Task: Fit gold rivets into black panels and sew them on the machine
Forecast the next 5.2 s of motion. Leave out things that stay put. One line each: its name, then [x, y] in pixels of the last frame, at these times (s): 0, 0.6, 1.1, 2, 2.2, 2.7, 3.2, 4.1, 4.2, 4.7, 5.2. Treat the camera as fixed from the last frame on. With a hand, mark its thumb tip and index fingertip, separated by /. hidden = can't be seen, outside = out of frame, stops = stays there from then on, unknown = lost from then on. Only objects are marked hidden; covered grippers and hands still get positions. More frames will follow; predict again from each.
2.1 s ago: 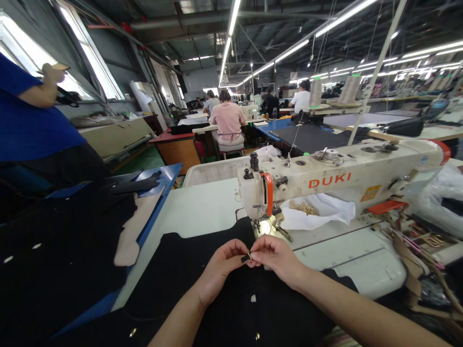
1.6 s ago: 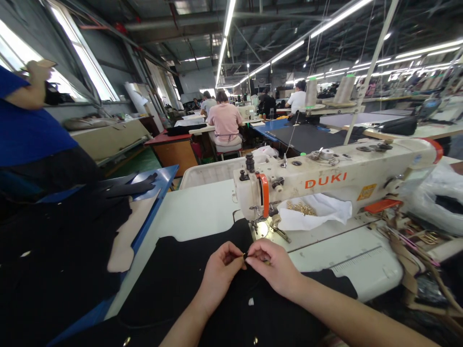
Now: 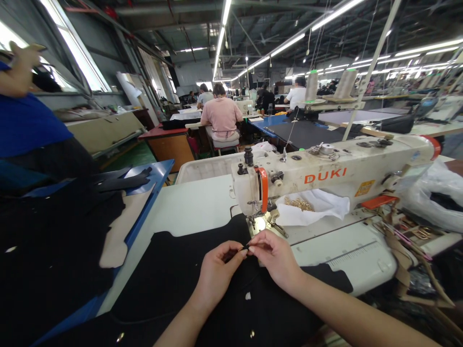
black fabric panel: [226, 307] [226, 307] [226, 307] [227, 332] [228, 331] [224, 327] [226, 326] [229, 322] [230, 322] [229, 320] [231, 313]
small gold ring with black tab: [246, 248] [248, 249] [248, 253] [242, 243] [242, 243] [247, 241] [250, 238] [249, 240] [250, 240] hidden hidden
left hand: [247, 252]/[246, 253] [248, 253]/[248, 256] [246, 255]/[246, 256] [247, 261]/[240, 232] [246, 262]/[239, 234] [244, 243]/[248, 247] stops
right hand: [250, 249]/[250, 247] [250, 250]/[246, 251] [254, 252]/[253, 257] [248, 242]/[246, 247] [249, 245]/[247, 248] [250, 242]/[247, 248] [256, 240]/[252, 243] [262, 272]/[255, 267] [266, 283]/[256, 280] [262, 291]/[252, 280] [262, 283]/[253, 281]

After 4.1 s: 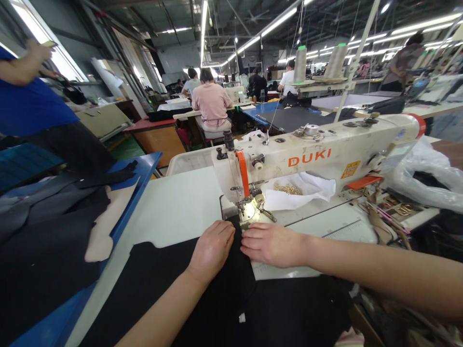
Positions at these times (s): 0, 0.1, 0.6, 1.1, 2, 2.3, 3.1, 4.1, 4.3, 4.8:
black fabric panel: [213, 304] [214, 304] [214, 303] [215, 296] [218, 289] [218, 290] [218, 291] [214, 298] [214, 298] [219, 292]
left hand: [233, 230]/[238, 235] [233, 231]/[237, 235] [233, 233]/[237, 236] [233, 232]/[237, 234] [235, 229]/[238, 229] [236, 228]/[239, 228] [236, 228]/[240, 228] [235, 231]/[241, 227] [235, 231]/[241, 228] [238, 229]/[244, 225]
right hand: [248, 256]/[243, 252] [252, 266]/[243, 264] [248, 273]/[239, 264] [249, 266]/[241, 264] [248, 269]/[240, 262] [248, 268]/[240, 262] [248, 269]/[240, 262] [243, 247]/[241, 241] [243, 247]/[242, 241] [245, 239]/[244, 237]

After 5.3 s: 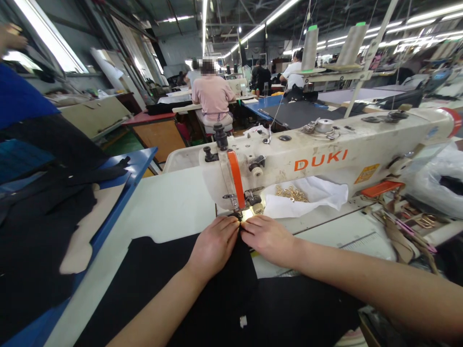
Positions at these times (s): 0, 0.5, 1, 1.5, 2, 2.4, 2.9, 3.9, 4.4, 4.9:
black fabric panel: [216, 304] [215, 292] [215, 286] [214, 289] [216, 289] [216, 303] [216, 301] [218, 293] [218, 295] [215, 298]
right hand: [244, 241]/[246, 239] [244, 236]/[246, 235] [243, 236]/[245, 235] [243, 236]/[245, 235] [244, 235]/[245, 234] [244, 244]/[244, 242] [247, 256]/[240, 248] [246, 255]/[242, 250] [246, 256]/[242, 251] [245, 250]/[242, 238]

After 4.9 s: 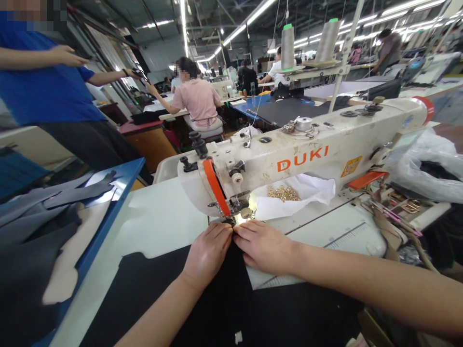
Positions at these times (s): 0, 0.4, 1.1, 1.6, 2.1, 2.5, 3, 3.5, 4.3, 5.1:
black fabric panel: [211, 310] [211, 309] [210, 299] [210, 312] [211, 310] [212, 305] [212, 302] [212, 305] [212, 304] [212, 299]
right hand: [240, 256]/[237, 244] [240, 256]/[234, 245] [239, 256]/[233, 246] [240, 256]/[236, 247] [240, 252]/[239, 248] [240, 247]/[240, 244] [240, 246]/[239, 243] stops

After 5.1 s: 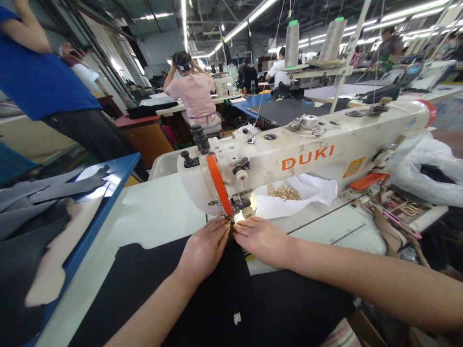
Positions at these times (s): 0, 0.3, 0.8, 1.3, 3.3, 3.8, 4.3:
black fabric panel: [210, 301] [208, 300] [209, 303] outside hidden hidden hidden
left hand: [229, 231]/[233, 225] [229, 230]/[233, 225] [229, 229]/[233, 223] [213, 269]/[220, 253] unknown
right hand: [239, 243]/[238, 241] [238, 243]/[238, 241] [238, 241]/[238, 240] [233, 282]/[228, 275] unknown

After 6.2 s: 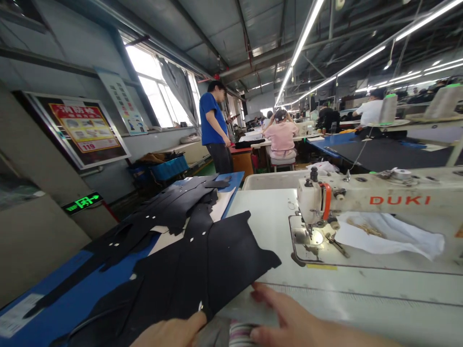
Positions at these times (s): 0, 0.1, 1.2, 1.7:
black fabric panel: hidden [204, 267] [250, 276] [258, 273]
right hand: [256, 328]/[248, 289] [254, 287]/[245, 281] [306, 270]/[304, 258] outside/[277, 312]

